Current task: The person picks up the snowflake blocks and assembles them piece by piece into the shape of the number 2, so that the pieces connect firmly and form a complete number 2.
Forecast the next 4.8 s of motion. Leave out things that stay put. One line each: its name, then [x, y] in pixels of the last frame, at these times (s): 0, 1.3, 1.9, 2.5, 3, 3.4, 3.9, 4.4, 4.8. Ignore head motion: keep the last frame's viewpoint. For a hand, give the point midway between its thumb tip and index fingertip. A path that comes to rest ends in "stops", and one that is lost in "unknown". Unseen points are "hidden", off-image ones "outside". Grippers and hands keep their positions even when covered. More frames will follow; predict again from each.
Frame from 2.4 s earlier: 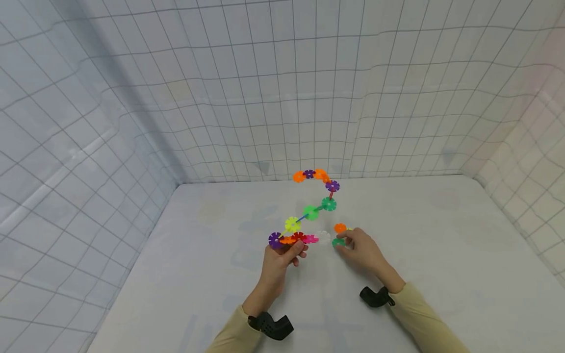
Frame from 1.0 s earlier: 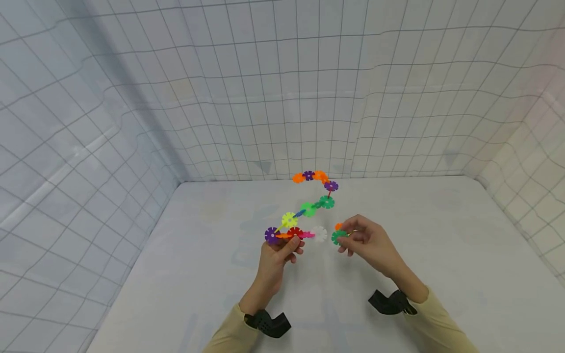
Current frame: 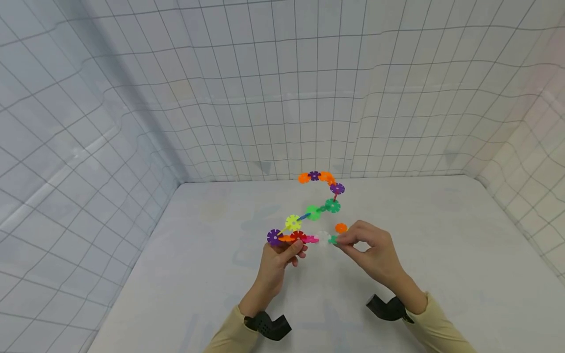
multicolored snowflake block chain shaped like a 2: [313, 212] [308, 210] [309, 209] [310, 209] [312, 211] [314, 211] [306, 216] [299, 218] [296, 215]
white snowflake block: [323, 237] [319, 238] [320, 236] [322, 237] [327, 237] [326, 236] [318, 243] [315, 241] [311, 238]
left hand: [295, 242] [292, 242] [291, 241] [293, 242] [301, 243] [302, 242] [311, 248] [307, 246] [302, 243]
right hand: [330, 246] [326, 246] [325, 243] [323, 240] [322, 240] [323, 241] [315, 247] [316, 243] [321, 240]

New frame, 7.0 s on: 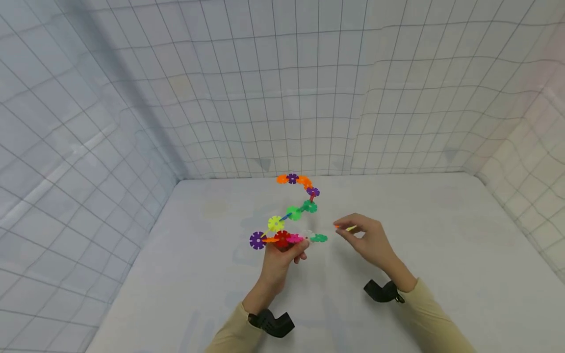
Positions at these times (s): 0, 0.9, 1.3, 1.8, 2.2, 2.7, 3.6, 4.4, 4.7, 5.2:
orange snowflake block: [338, 227] [340, 233] [339, 234] [337, 240] [339, 242] [337, 244] [334, 244] stops
right hand: [327, 230] [333, 236] [329, 235] [331, 239] [332, 242] [331, 245] [327, 244] [324, 244] stops

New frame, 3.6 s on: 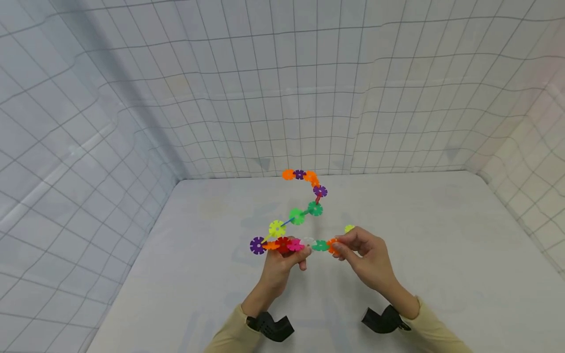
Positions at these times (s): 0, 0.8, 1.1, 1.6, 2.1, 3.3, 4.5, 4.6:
multicolored snowflake block chain shaped like a 2: [298, 216] [297, 215] [296, 216] [298, 220] [302, 227] [307, 237] stops
white snowflake block: [308, 243] [307, 243] [309, 241] [309, 241] [310, 243] [316, 254] hidden hidden
green snowflake block: [321, 245] [320, 246] [321, 243] [321, 242] [321, 244] [325, 255] stops
orange snowflake block: [334, 246] [332, 247] [333, 245] [332, 243] [331, 245] [335, 256] [334, 262] [334, 262]
left hand: [299, 250] [299, 250] [300, 246] [303, 247] [304, 249] [315, 265] [319, 260] [318, 260]
right hand: [326, 246] [324, 246] [325, 243] [323, 241] [322, 243] [327, 253] [343, 230] [343, 232]

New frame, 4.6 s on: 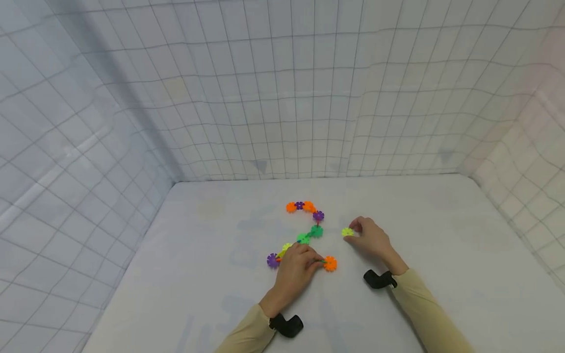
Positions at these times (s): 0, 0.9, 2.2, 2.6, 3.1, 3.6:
yellow snowflake block: [347, 232] [341, 261] stops
right hand: [340, 234] [334, 263] stops

